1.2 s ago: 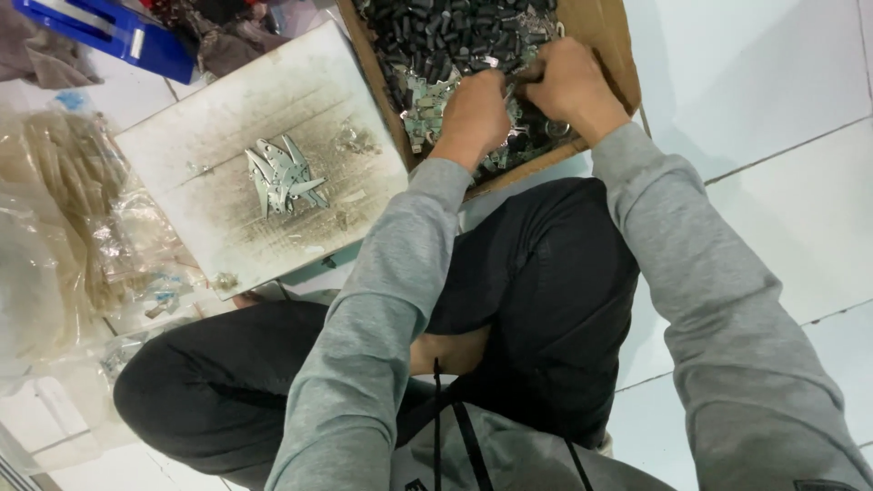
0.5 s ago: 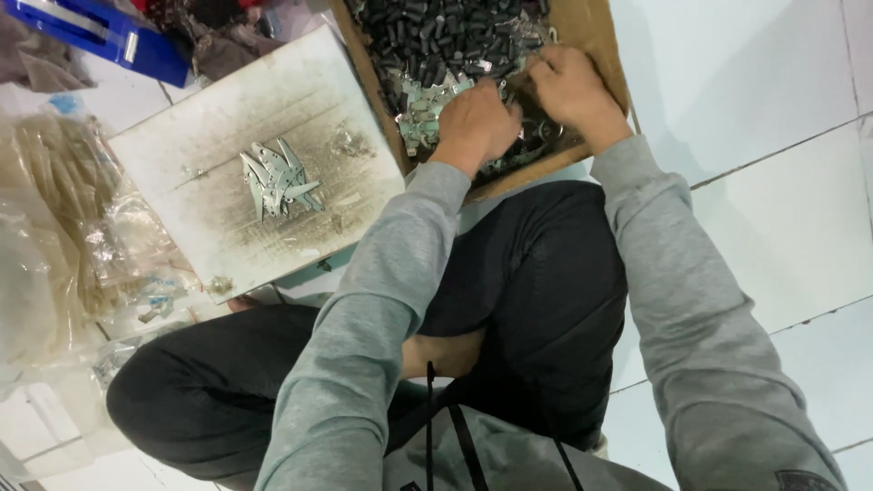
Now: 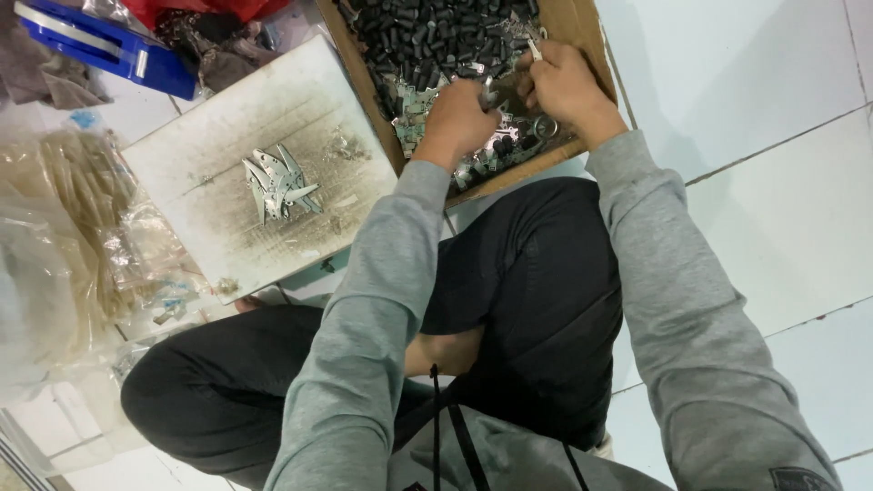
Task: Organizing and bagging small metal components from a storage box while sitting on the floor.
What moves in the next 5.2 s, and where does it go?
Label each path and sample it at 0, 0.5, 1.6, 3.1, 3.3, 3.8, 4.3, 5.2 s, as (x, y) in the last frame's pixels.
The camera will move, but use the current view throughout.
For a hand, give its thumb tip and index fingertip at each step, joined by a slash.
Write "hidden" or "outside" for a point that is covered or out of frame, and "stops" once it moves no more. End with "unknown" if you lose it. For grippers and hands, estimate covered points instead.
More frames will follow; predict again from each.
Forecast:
handful of small silver metal plates: (487, 94) (478, 82) (443, 77) (323, 95) (261, 128) (271, 165) stops
left hand: (488, 117)/(485, 116) (477, 98)/(478, 101) (449, 85)/(452, 93) (302, 127)/(303, 115) (243, 168)/(235, 150) (239, 192)/(186, 160) (335, 158)/(322, 125) (490, 96)/(491, 88)
right hand: (540, 69)/(517, 69) (519, 96)/(514, 84) (513, 84)/(507, 81) (332, 103)/(320, 95) (271, 138)/(259, 114) (281, 162)/(257, 121) (437, 91)/(428, 69) (547, 90)/(539, 75)

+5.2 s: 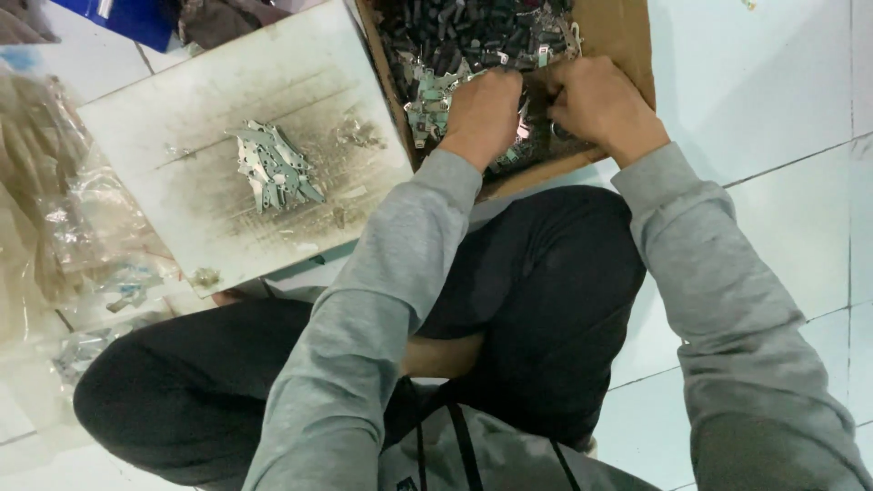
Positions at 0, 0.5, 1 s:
left hand: (502, 108)/(504, 100) (492, 109)/(497, 112) (478, 112)/(489, 108)
right hand: (563, 109)/(555, 93) (557, 127)/(550, 114) (541, 126)/(536, 111)

